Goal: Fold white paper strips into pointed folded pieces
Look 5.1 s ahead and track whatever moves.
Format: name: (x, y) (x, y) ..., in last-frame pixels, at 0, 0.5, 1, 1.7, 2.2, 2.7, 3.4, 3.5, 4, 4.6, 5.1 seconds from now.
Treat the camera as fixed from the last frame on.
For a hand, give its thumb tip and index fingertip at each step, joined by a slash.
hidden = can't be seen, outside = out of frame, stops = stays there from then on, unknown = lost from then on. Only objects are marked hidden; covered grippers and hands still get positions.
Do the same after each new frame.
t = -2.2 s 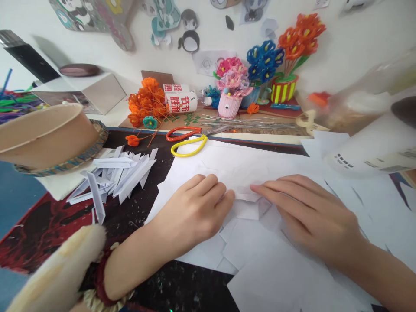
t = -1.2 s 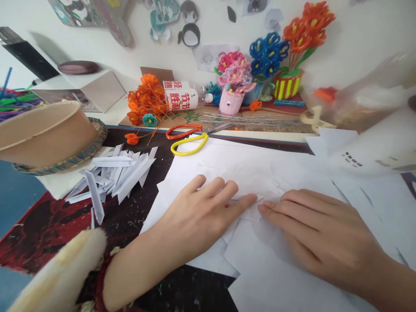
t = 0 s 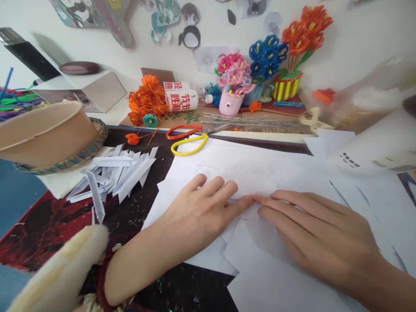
folded white paper strip: (252, 208) (253, 209) (243, 206) (238, 204) (248, 217) (251, 208) (255, 240) (255, 242) (256, 255) (252, 198) (257, 216)
left hand: (233, 208)/(255, 195) (233, 210)/(256, 196) (207, 199)/(231, 200) (210, 191)/(223, 197) (229, 210)/(227, 209) (234, 209)/(229, 211) (250, 224)/(249, 229) (250, 226)/(249, 236) (263, 242)/(259, 248) (258, 209)/(249, 206) (246, 214)/(240, 205)
right hand: (278, 214)/(262, 216) (283, 202)/(263, 209) (289, 197)/(265, 207) (284, 195)/(264, 201) (267, 197)/(262, 194) (267, 203)/(273, 207) (260, 224)/(263, 233) (258, 226)/(267, 239) (260, 239)/(266, 243) (265, 225)/(253, 198) (262, 224)/(254, 215)

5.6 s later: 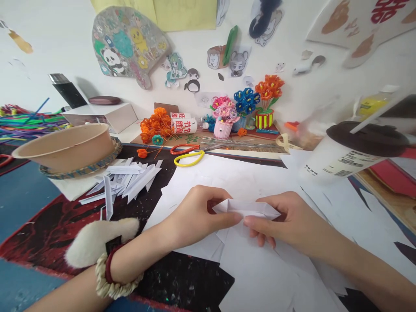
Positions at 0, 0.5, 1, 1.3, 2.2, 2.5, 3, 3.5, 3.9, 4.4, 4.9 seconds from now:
folded white paper strip: (246, 209) (245, 209) (250, 207) (240, 208) (239, 217) (241, 214) (240, 214) (243, 217) stops
left hand: (242, 217)/(238, 221) (247, 217)/(229, 228) (239, 205)/(230, 202) (230, 203)/(226, 206) (222, 210)/(228, 212) (226, 205)/(232, 207) (224, 205)/(237, 208) (228, 211)/(237, 214) (234, 213)/(235, 219) (234, 215)/(228, 223) (231, 213)/(230, 218)
right hand: (245, 219)/(253, 237) (243, 223)/(259, 234) (248, 220)/(258, 229) (253, 206)/(256, 210) (251, 213)/(253, 217) (251, 211)/(254, 218) (255, 210)/(247, 212) (269, 212)/(249, 219) (265, 217)/(248, 224) (262, 214)/(257, 230) (261, 212)/(255, 226)

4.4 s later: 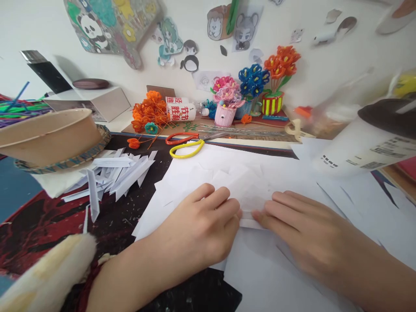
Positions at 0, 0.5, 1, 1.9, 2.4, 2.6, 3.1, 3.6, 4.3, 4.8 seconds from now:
folded white paper strip: (248, 220) (248, 220) (253, 220) (253, 223) (255, 224) (256, 223) (250, 222) (244, 220) (246, 225) (256, 163)
left hand: (238, 218)/(230, 225) (234, 214)/(232, 218) (241, 224)/(247, 217) (238, 222)/(248, 216) (238, 224)/(246, 218) (237, 222)/(247, 217) (240, 224)/(244, 216) (231, 213)/(231, 213) (236, 221)/(228, 212) (243, 175)/(235, 178)
right hand: (273, 217)/(264, 232) (272, 215)/(262, 227) (276, 217)/(260, 227) (283, 211)/(255, 219) (298, 210)/(276, 222) (297, 204)/(265, 209) (274, 226)/(266, 242) (277, 226)/(270, 246) (271, 215)/(257, 229) (247, 172)/(250, 176)

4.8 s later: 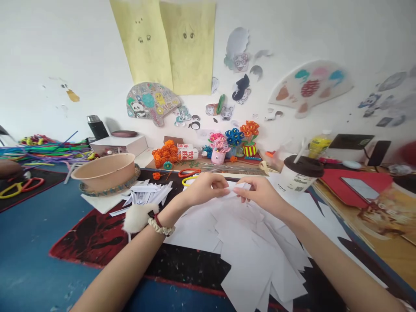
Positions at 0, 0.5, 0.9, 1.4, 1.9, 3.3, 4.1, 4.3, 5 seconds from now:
folded white paper strip: (237, 186) (229, 202) (230, 203) (231, 211) (233, 200) (230, 203) (251, 206) (252, 201) (241, 208)
loose stack of white paper pieces: (258, 247) (258, 247) (258, 247) (258, 247) (258, 247) (258, 247) (272, 267) (265, 253) (260, 241)
left hand: (230, 193)/(227, 195) (225, 205)/(228, 203) (221, 201)/(226, 203) (222, 207)/(218, 212) (228, 199)/(226, 200) (222, 196)/(222, 201) (276, 304)/(261, 263) (258, 258)/(248, 232) (234, 215)/(232, 207)
right hand: (232, 191)/(235, 195) (230, 203)/(232, 206) (235, 203)/(232, 204) (239, 212)/(238, 215) (240, 196)/(238, 201) (235, 200)/(241, 207) (240, 191)/(242, 198) (244, 187)/(244, 194) (252, 240)/(230, 192)

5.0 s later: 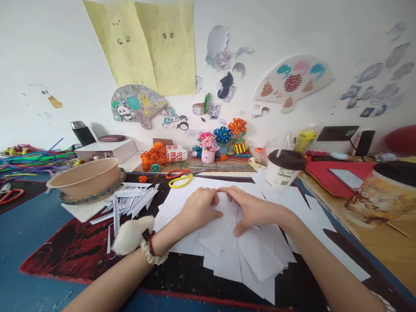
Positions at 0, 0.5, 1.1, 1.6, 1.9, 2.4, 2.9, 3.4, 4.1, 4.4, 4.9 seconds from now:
folded white paper strip: (226, 206) (218, 201) (206, 182) (212, 181) (215, 180) (209, 199) (202, 208) (203, 215) (203, 208) stops
loose stack of white paper pieces: (240, 239) (216, 229) stops
left hand: (219, 214)/(217, 206) (210, 181)/(206, 186) (200, 184)/(199, 179) (202, 193)/(210, 185) (204, 197)/(213, 185) (204, 183)/(207, 183) (206, 187)/(206, 196) (205, 188)/(204, 202) (208, 190)/(207, 203) stops
right hand: (235, 238)/(215, 191) (215, 194)/(213, 197) (204, 186)/(203, 198) (209, 185)/(202, 195) (213, 181)/(203, 191) (210, 187)/(221, 205) (200, 207)/(210, 215) (206, 195)/(208, 198) (209, 191)/(210, 193) stops

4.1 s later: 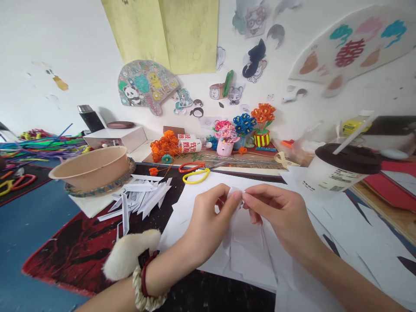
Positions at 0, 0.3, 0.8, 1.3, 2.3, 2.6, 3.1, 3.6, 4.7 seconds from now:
folded white paper strip: (233, 217) (232, 217) (232, 218) (232, 219) (241, 226) (240, 225) (239, 221) (239, 224) (255, 192)
left hand: (241, 193)/(238, 210) (241, 192)/(237, 209) (241, 192)/(237, 209) (242, 193)/(237, 212) (238, 190)/(235, 210) (244, 196)/(242, 218) (251, 201)/(246, 214) stops
right hand: (243, 195)/(242, 197) (243, 198)/(241, 200) (243, 197)/(240, 200) (245, 195)/(240, 200) (246, 197)/(247, 201) (247, 194)/(248, 199) (250, 193)/(250, 197) (243, 193)/(248, 207) (267, 174)/(274, 185)

